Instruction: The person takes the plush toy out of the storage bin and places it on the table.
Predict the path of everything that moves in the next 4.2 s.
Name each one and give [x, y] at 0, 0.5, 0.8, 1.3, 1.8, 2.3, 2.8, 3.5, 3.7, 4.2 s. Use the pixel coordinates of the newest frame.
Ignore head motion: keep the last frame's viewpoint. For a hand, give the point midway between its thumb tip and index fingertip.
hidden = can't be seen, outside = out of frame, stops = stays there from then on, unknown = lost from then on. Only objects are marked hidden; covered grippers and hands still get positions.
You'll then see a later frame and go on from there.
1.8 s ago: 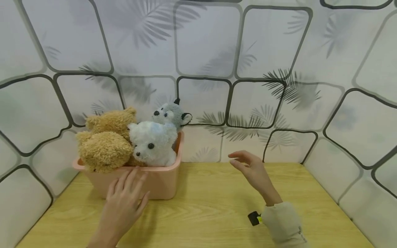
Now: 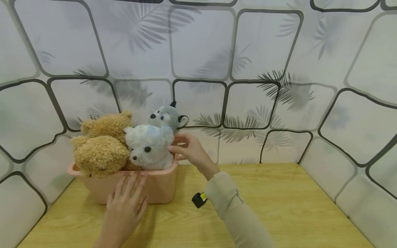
white plush teddy bear: [152, 150] [152, 150] [151, 150] [149, 150] [154, 148] [157, 148] [164, 144] [173, 141] [182, 140] [192, 141]
right hand: [172, 141] [162, 141] [153, 139] [153, 136] [164, 134] [174, 134] [185, 133] [203, 133] [216, 134] [228, 138]

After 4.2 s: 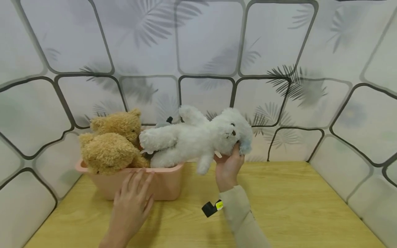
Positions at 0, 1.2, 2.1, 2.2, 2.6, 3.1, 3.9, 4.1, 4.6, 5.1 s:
white plush teddy bear: [198, 139] [227, 140] [239, 145] [241, 145] [241, 144] [236, 142] [219, 138] [214, 136] [211, 139] [207, 140]
right hand: [236, 136] [262, 143] unknown

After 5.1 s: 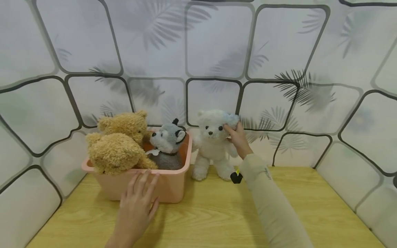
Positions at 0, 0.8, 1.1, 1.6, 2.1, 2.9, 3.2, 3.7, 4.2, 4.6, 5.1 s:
right hand: [226, 123] [237, 115] [232, 112] [213, 114] [197, 120] [180, 126] [175, 127] [171, 128] [164, 135] [164, 136] [175, 131]

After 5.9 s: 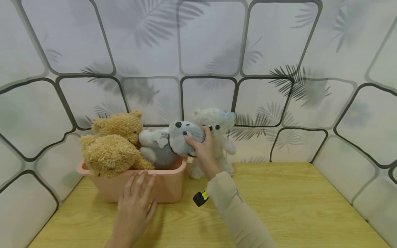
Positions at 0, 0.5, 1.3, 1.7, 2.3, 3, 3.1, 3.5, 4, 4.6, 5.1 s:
grey plush husky: [171, 143] [173, 143] [180, 139] [182, 140] [186, 142] [194, 143] [195, 143] [204, 144] [213, 144] [219, 144] [232, 147]
right hand: [190, 132] [194, 137] [204, 149] [210, 153] [216, 156] [224, 155] [226, 155] [236, 154] [244, 154] [250, 154] unknown

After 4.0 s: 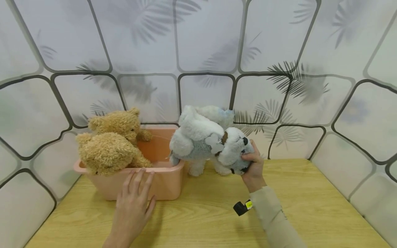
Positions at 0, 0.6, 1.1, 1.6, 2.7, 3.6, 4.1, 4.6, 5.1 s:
grey plush husky: [212, 142] [217, 142] [230, 145] [242, 148] [258, 151] [264, 152] [263, 151] [258, 151] [254, 152]

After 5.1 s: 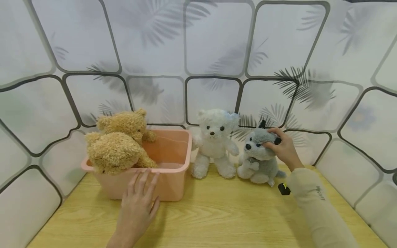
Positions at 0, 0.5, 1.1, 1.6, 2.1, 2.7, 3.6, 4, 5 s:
right hand: [264, 137] [260, 135] [261, 131] [255, 124] [235, 126] [212, 130] [184, 136] [174, 140] [141, 146]

